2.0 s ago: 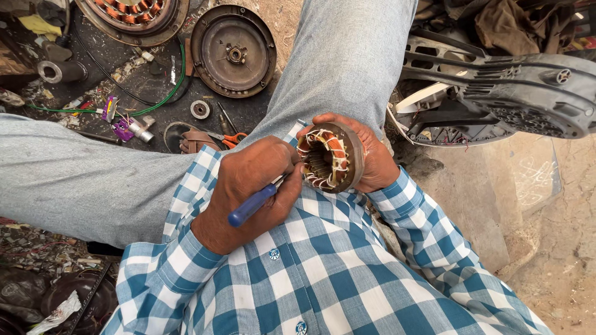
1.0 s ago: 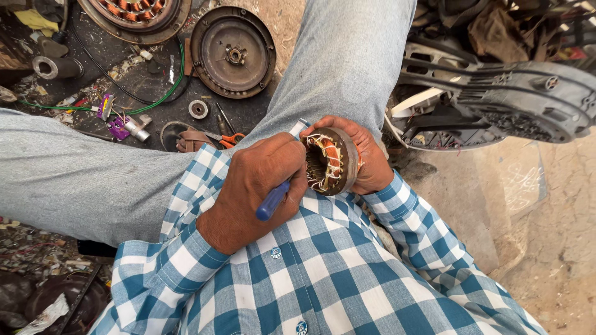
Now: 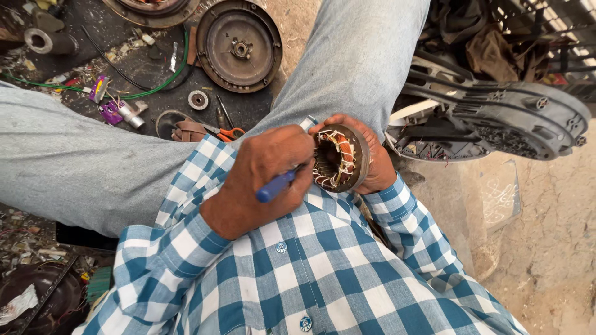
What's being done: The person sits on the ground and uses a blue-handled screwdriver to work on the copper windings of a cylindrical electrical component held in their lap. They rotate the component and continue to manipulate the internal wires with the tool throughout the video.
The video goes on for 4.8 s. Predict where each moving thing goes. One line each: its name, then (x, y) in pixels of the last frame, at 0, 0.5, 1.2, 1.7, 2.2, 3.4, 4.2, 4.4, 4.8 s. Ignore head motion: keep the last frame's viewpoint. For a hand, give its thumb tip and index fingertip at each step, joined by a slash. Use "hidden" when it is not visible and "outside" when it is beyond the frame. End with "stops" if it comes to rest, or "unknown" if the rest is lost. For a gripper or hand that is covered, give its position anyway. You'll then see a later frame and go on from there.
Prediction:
blue-handled screwdriver: (288, 177) (276, 178) (279, 180) (291, 189) (264, 169) (268, 169) (288, 184) (290, 185) (299, 180)
left hand: (310, 164)/(300, 165) (314, 168)/(303, 167) (312, 169)/(303, 169) (311, 171)/(302, 169) (306, 163)/(292, 161) (306, 159)/(296, 166) (316, 174)/(307, 170) (319, 171)/(309, 171) (315, 168)/(308, 168)
right hand: (342, 166)/(332, 122) (347, 158)/(335, 123) (337, 168)/(333, 123) (347, 142)/(329, 124) (337, 162)/(330, 122) (336, 166)/(330, 123) (338, 167)/(329, 127) (341, 152)/(330, 123) (335, 165)/(327, 124)

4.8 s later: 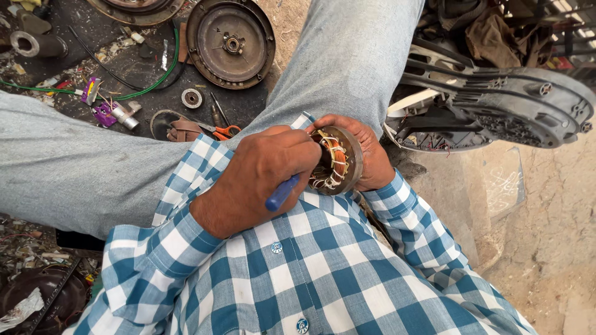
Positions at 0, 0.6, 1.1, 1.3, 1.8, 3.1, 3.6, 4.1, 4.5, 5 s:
blue-handled screwdriver: (292, 181) (272, 178) (266, 177) (270, 173) (248, 184) (269, 189) (240, 174) (254, 172) (253, 173) (262, 169)
left hand: (309, 168)/(301, 169) (303, 167)/(293, 167) (306, 163)/(294, 162) (302, 159)/(289, 159) (290, 166)/(279, 165) (300, 170)/(289, 171) (291, 160)/(272, 162) (301, 156)/(283, 161) stops
right hand: (330, 165)/(321, 123) (332, 173)/(320, 127) (333, 161)/(321, 123) (336, 141)/(319, 120) (338, 159)/(327, 121) (329, 161)/(324, 124) (328, 151)/(315, 122) (322, 169)/(318, 124) (327, 168)/(317, 128) (324, 157)/(313, 127)

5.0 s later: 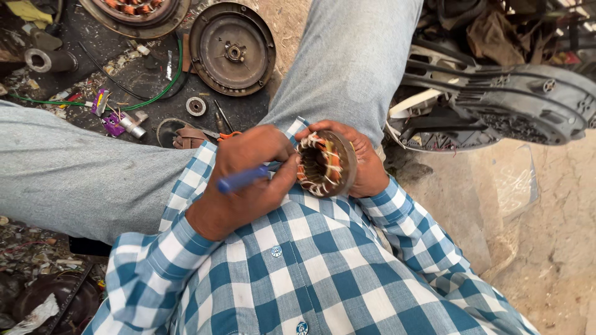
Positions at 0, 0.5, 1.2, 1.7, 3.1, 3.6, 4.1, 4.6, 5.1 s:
cylindrical motor stator with copper windings: (325, 164) (331, 162) (328, 163) (331, 158) (331, 163) (326, 164) (338, 150) (330, 154) (326, 157)
blue-handled screwdriver: (260, 172) (269, 184) (260, 179) (273, 164) (277, 183) (264, 173) (263, 196) (257, 184) (262, 178)
left hand: (295, 158)/(282, 163) (305, 171)/(292, 169) (294, 166)/(283, 167) (296, 155)/(282, 160) (307, 166)/(295, 166) (295, 162)/(286, 164) (305, 170)/(288, 173) (297, 165)/(281, 165) (296, 162)/(287, 162)
right hand: (323, 158)/(312, 129) (325, 158)/(316, 125) (323, 163)/(316, 126) (331, 150)/(323, 120) (327, 149)/(319, 123) (323, 166)/(318, 127) (318, 179)/(309, 121) (325, 155)/(311, 117) (322, 161)/(309, 119)

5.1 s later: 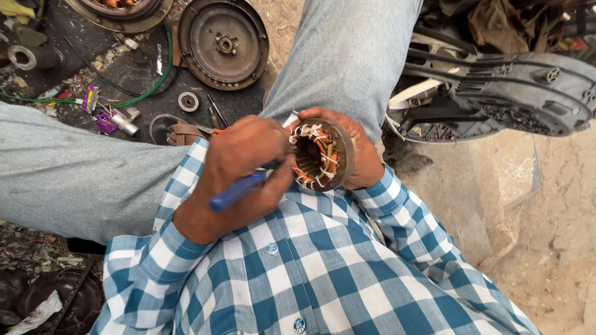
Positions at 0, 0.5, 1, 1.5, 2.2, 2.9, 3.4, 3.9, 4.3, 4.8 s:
cylindrical motor stator with copper windings: (321, 154) (323, 149) (325, 149) (325, 145) (325, 146) (326, 151) (321, 156) (325, 161) (323, 165) (337, 170)
blue-handled screwdriver: (255, 178) (265, 184) (245, 173) (273, 181) (250, 171) (268, 180) (287, 176) (290, 177) (283, 187) (272, 196)
left hand: (290, 161)/(280, 161) (292, 156)/(282, 157) (290, 149)/(273, 156) (296, 152)/(287, 158) (290, 147)/(275, 152) (296, 162)/(284, 162) (302, 168)/(296, 165) (311, 168)/(307, 167) (307, 173)/(301, 172) (308, 178)/(300, 177)
right hand: (317, 158)/(303, 116) (319, 161)/(308, 111) (320, 142)/(308, 109) (318, 158)/(311, 107) (320, 147)/(307, 109) (307, 161)/(302, 132) (320, 143)/(305, 118) (326, 155)/(313, 126) (326, 157)/(314, 129) (321, 176)/(317, 131)

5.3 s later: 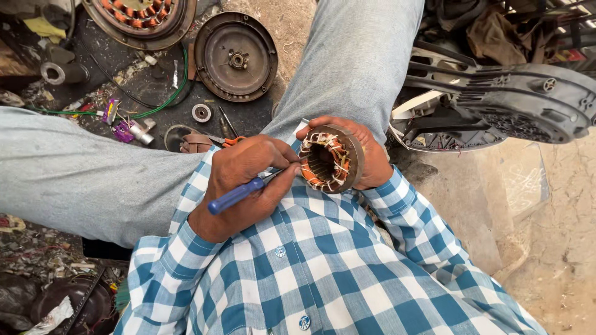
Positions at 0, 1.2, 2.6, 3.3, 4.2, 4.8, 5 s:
cylindrical motor stator with copper windings: (331, 159) (322, 168) stops
blue-handled screwdriver: (256, 184) (267, 194) (264, 177) (273, 191) (257, 185) stops
left hand: (299, 165)/(285, 166) (291, 176)/(281, 177) (295, 164)/(285, 167) (293, 171)/(282, 170) (290, 170)/(277, 173) stops
right hand: (325, 164)/(312, 123) (321, 168)/(311, 135) stops

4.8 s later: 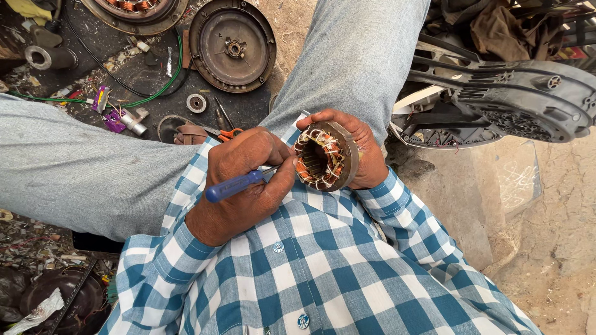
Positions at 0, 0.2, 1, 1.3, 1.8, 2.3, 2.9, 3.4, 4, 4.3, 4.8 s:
cylindrical motor stator with copper windings: (326, 156) (326, 157) (324, 155) (323, 155) (322, 175) (327, 168) (326, 170) (328, 169) (324, 171) (320, 165) (324, 168)
blue-handled screwdriver: (254, 178) (257, 179) (263, 181) (268, 179) (226, 211) (250, 202) (274, 193) (281, 199) (267, 205) (264, 205) (251, 204)
left hand: (292, 160)/(276, 168) (294, 160)/(277, 168) (295, 161)/(280, 166) (296, 154)/(283, 161) (281, 173)/(268, 174) (297, 184)/(281, 184) (306, 177)/(294, 179) (303, 181)/(296, 180) (293, 188)/(287, 184) (291, 184)/(285, 183) (296, 181)/(279, 182)
right hand: (323, 155)/(316, 118) (324, 151)/(317, 117) (323, 163)/(318, 117) (321, 155)/(317, 116) (318, 160)/(302, 124) (331, 163)/(303, 132) (326, 186)/(301, 137) (330, 171)/(307, 137) (327, 164)/(304, 136) (325, 162)/(303, 131) (320, 177)/(305, 134)

